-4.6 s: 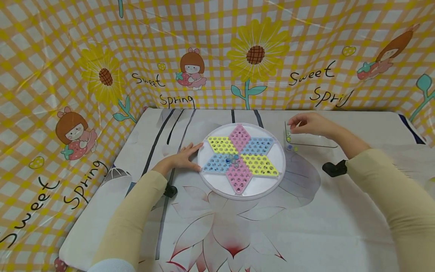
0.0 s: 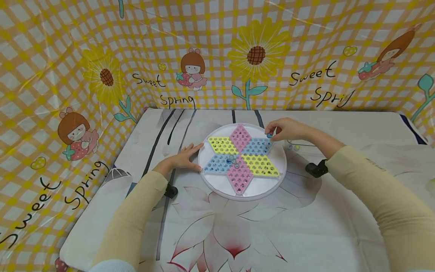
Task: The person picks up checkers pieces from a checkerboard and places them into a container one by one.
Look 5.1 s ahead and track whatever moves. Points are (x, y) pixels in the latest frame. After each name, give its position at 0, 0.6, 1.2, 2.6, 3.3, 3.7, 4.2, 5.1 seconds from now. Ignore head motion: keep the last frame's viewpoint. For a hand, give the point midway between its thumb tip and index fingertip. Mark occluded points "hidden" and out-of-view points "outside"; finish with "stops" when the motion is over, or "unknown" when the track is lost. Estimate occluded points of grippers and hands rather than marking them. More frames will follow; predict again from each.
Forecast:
blue glass marble: (269, 136) (285, 130) (299, 130) (294, 142) stops
right hand: (279, 137) (293, 133) (306, 132) (321, 134) (288, 137) (269, 146) (254, 158) (249, 167)

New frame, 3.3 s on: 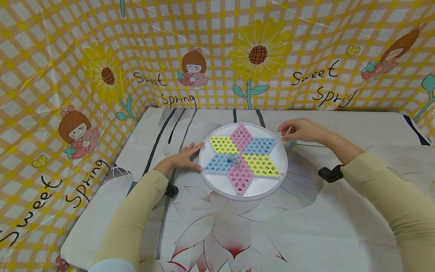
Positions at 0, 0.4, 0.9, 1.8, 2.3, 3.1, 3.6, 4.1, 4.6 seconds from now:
clear glass marble: (238, 165) (238, 165) (238, 165) (238, 164) (241, 163) (249, 155) (262, 146) (280, 136) (292, 132)
right hand: (290, 137) (270, 146) (255, 158) (250, 167) (251, 168) (259, 157) (271, 147) (288, 139) (300, 134)

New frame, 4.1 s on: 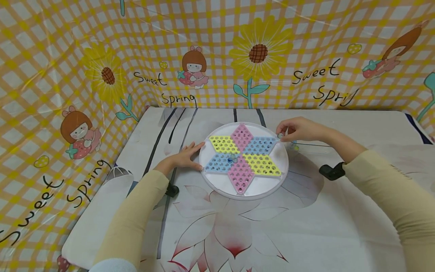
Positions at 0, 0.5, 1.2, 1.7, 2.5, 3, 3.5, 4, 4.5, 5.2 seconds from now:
clear glass marble: (281, 135) (293, 132) (313, 130) hidden hidden hidden hidden hidden hidden hidden
right hand: (288, 138) (301, 134) (320, 133) (327, 133) (306, 132) (265, 146) (251, 158) (248, 163) (250, 165) (254, 162)

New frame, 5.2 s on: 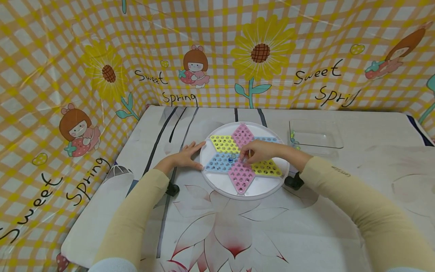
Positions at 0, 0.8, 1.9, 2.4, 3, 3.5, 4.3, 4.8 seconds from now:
clear glass marble: (244, 160) (253, 154) (274, 141) (287, 136) (298, 132) (308, 131) hidden hidden
right hand: (255, 162) (263, 156) (283, 144) (295, 138) (307, 134) (315, 133) (321, 134) (304, 133)

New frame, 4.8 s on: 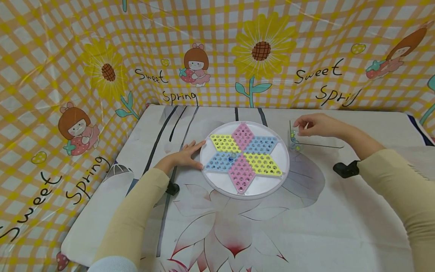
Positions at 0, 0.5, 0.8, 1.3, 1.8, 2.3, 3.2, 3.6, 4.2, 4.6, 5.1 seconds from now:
clear glass marble: (234, 155) (234, 155) (234, 155) (234, 155) (234, 155) (234, 155) (235, 155) (240, 154) (251, 150) (260, 144) (272, 138)
right hand: (305, 132) (278, 134) (263, 140) (251, 147) (246, 152) (244, 158) (247, 158) (252, 156) (262, 151) (270, 146) (282, 140)

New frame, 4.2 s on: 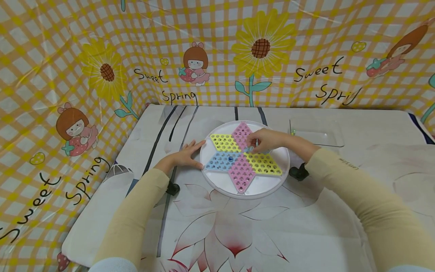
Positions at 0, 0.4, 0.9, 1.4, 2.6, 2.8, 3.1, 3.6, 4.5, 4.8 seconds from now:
clear glass marble: (251, 149) (260, 144) (272, 137) (287, 131) (305, 129) (309, 129) (313, 130) hidden hidden hidden
right hand: (262, 151) (270, 145) (282, 139) (296, 133) (314, 131) (317, 131) (321, 132) (321, 130) (286, 132) (273, 137)

